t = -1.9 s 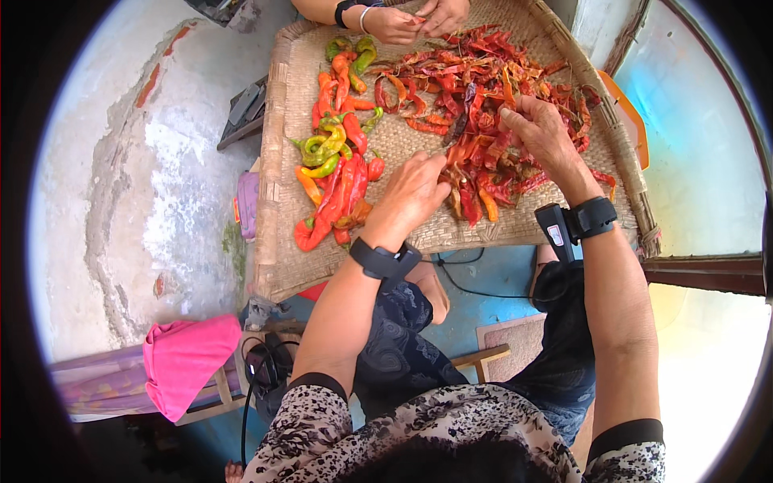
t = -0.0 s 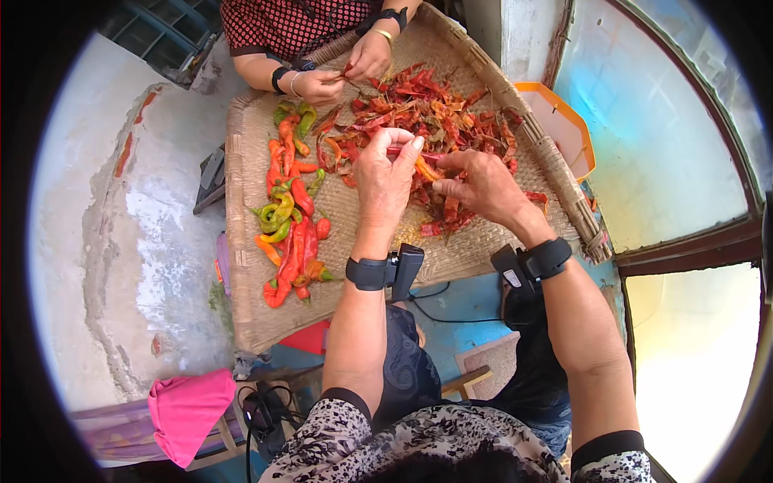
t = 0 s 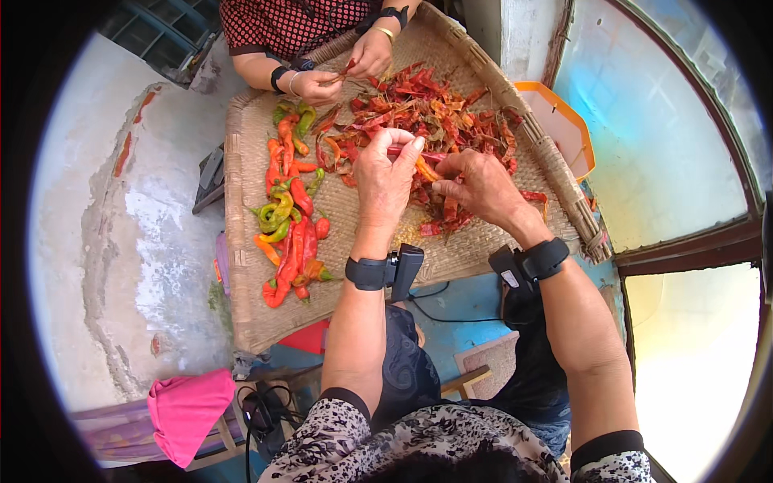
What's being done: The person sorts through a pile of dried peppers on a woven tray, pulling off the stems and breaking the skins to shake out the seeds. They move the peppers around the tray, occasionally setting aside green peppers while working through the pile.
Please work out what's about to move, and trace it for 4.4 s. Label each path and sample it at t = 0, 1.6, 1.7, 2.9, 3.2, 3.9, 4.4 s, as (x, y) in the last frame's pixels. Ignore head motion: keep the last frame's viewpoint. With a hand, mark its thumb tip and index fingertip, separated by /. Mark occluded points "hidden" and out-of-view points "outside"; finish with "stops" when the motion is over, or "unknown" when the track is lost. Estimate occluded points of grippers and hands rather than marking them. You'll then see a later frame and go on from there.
left hand: (418, 137)/(413, 136) (413, 174)/(409, 169) (416, 174)/(411, 169) (409, 174)/(401, 164) (397, 172)/(390, 164) (407, 152)/(409, 150) (408, 157)/(411, 153)
right hand: (440, 183)/(444, 168) (445, 173)/(443, 151) (447, 173)/(445, 154) (458, 158)/(456, 153) (448, 185)/(443, 174) (474, 127)/(469, 127) (502, 122)/(503, 131)

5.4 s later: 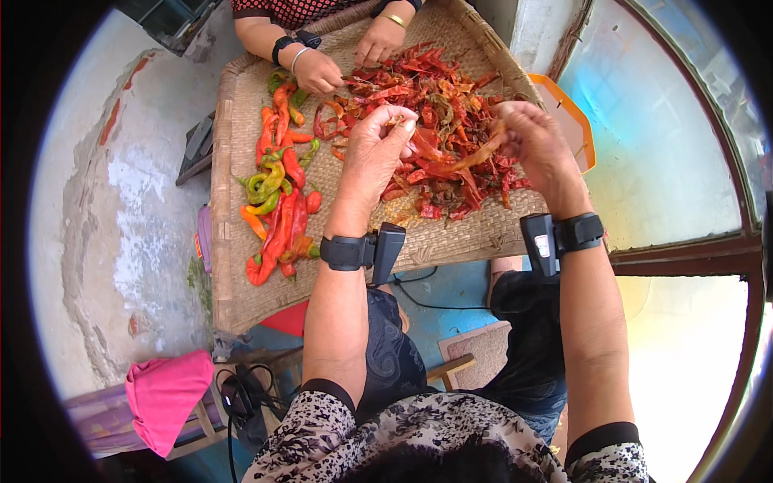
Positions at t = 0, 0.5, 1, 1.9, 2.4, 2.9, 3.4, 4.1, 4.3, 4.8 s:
orange-red dried pepper: hidden hidden hidden (415, 122) (429, 143) hidden hidden hidden hidden hidden
red dried pepper: hidden hidden hidden hidden hidden hidden hidden (438, 129) (464, 138) hidden
left hand: (414, 120)/(417, 116) (427, 132)/(432, 128) (449, 176)/(456, 150) (433, 131)/(431, 131) (441, 133)/(439, 130) (438, 131)/(438, 128) (420, 172)/(413, 165) (420, 140)/(410, 146) (443, 147)/(434, 156) (423, 155)/(420, 133)
right hand: (505, 104)/(500, 108) (510, 109)/(509, 101) (551, 89)/(537, 93) (480, 123)/(480, 125) (443, 151)/(447, 160) (468, 139)/(468, 142) (499, 119)/(499, 133) (539, 91)/(524, 98) (457, 142)/(455, 141) (504, 105)/(495, 107)

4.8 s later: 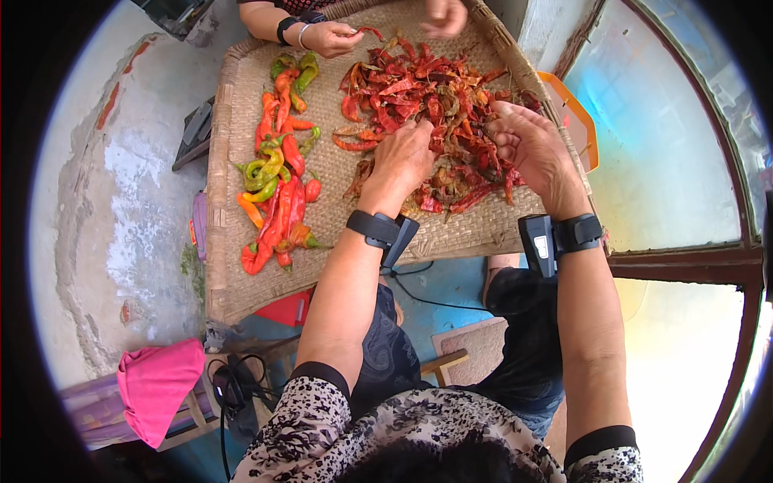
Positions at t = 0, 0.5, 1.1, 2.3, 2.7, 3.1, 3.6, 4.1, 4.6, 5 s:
crumpled red dried pepper: hidden (434, 120) (545, 86) hidden hidden hidden hidden hidden hidden hidden
broad orange-red dried pepper: hidden hidden hidden (430, 119) (567, 88) hidden hidden hidden hidden hidden
left hand: (429, 147)/(426, 124) (447, 125)/(444, 119) (444, 134)/(432, 135) (430, 120)/(428, 123) (371, 151)/(363, 141) (402, 148)/(399, 138) (402, 133)/(401, 131) (409, 129)/(407, 129) (425, 135)/(425, 135) (419, 130)/(417, 129)
right hand: (515, 100)/(506, 103) (446, 139)/(444, 137) (536, 92)/(528, 100) (441, 143)/(445, 150) (555, 86)/(545, 89) (440, 159)/(438, 140) (453, 153)/(470, 154) (554, 91)/(543, 95) (468, 148)/(475, 139) (539, 93)/(532, 99)

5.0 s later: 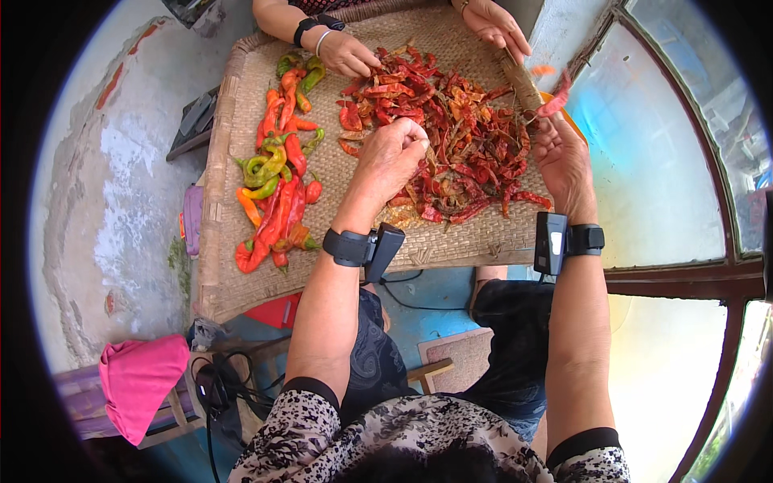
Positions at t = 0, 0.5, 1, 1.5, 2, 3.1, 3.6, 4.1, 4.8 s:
pile of dried red peppers: (442, 133) (442, 133) (442, 133) (442, 133) (442, 133) (460, 143) (457, 145) (457, 145) (403, 136)
slender orange-red dried pepper: hidden hidden hidden hidden hidden hidden (452, 146) (573, 111) hidden
left hand: (423, 140)/(421, 140) (427, 139)/(423, 138) (432, 157)/(426, 156) (423, 143)/(419, 144) (387, 123)/(367, 108) (437, 175)/(443, 168) (403, 181)/(406, 175) (427, 178)/(432, 158) (372, 178)/(380, 162)
right hand: (541, 114)/(533, 119) (477, 139)/(475, 149) (458, 169)/(458, 152) (516, 117)/(505, 122) (536, 110)/(525, 109) (477, 140)/(482, 135) (463, 143)/(470, 145) (564, 117)/(554, 115) (421, 155)/(414, 136)

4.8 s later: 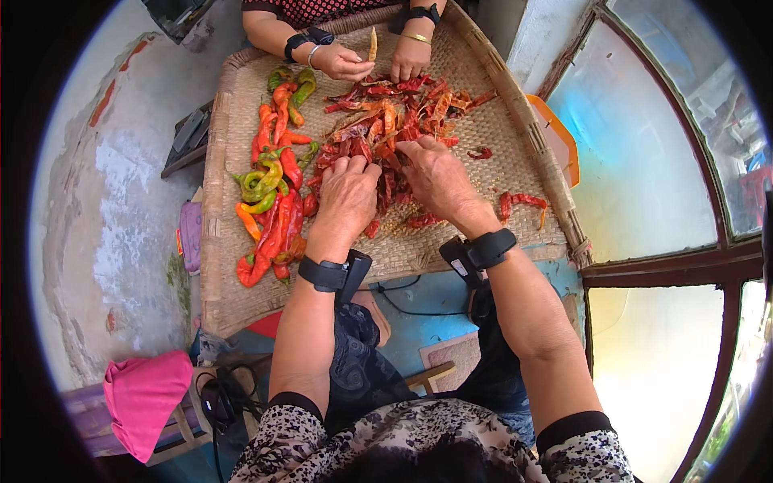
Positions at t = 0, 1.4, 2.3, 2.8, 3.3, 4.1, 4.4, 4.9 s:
pile of dried red peppers: (396, 145) (374, 142) stops
curled red dried pepper: hidden hidden hidden hidden (432, 154) (458, 116) (547, 100) hidden
left hand: (368, 187)/(374, 172) (404, 157)/(396, 151) (414, 153)/(412, 156) (405, 149)/(400, 130) (414, 157)/(411, 147) (414, 140)/(414, 140) (421, 154)/(420, 148) (438, 148)/(442, 130)
right hand: (414, 163)/(407, 145) (490, 149)/(491, 130) (414, 173)/(414, 174) (539, 107)/(530, 106) (497, 110)/(490, 112) (457, 140)/(456, 145) (543, 101)/(536, 103) (504, 108)/(496, 110)

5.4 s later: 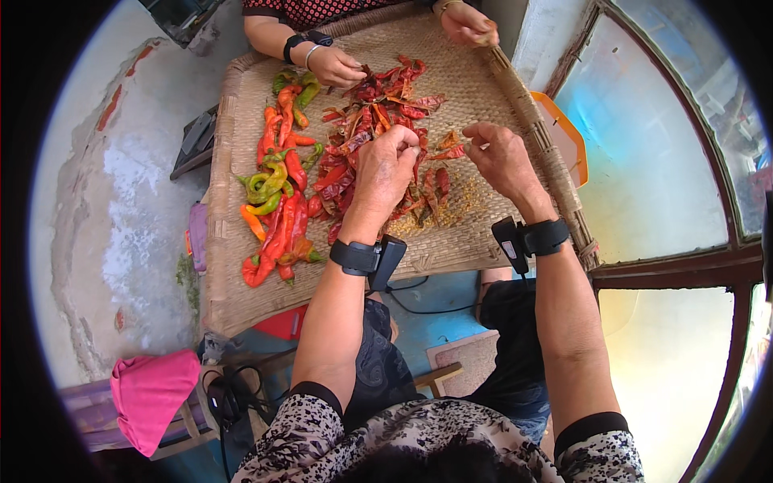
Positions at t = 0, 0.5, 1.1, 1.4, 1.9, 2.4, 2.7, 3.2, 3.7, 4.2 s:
small red dried pepper: (448, 153) (446, 153) (529, 98) hidden hidden hidden hidden hidden hidden hidden
small orange dried pepper piece: hidden hidden (444, 150) (444, 150) (489, 110) hidden hidden hidden hidden hidden
long crimson dried pepper: hidden hidden hidden hidden hidden hidden hidden (416, 161) (436, 173) hidden
left hand: (416, 147)/(413, 142) (393, 131)/(391, 128) (396, 131)/(395, 126) (396, 133)/(395, 131) (395, 132)/(394, 127) (397, 133)/(397, 130) (396, 132)/(396, 127) (399, 132)/(398, 127) (393, 125)/(392, 121) (391, 123)/(390, 119)
right hand: (470, 144)/(468, 129) (463, 154)/(453, 140) (525, 101)/(518, 103) (463, 134)/(462, 127) (499, 106)/(493, 101) (446, 177)/(462, 166) (454, 177)/(455, 172) (525, 107)/(518, 109) (444, 160)/(447, 167) (447, 155)/(457, 161)

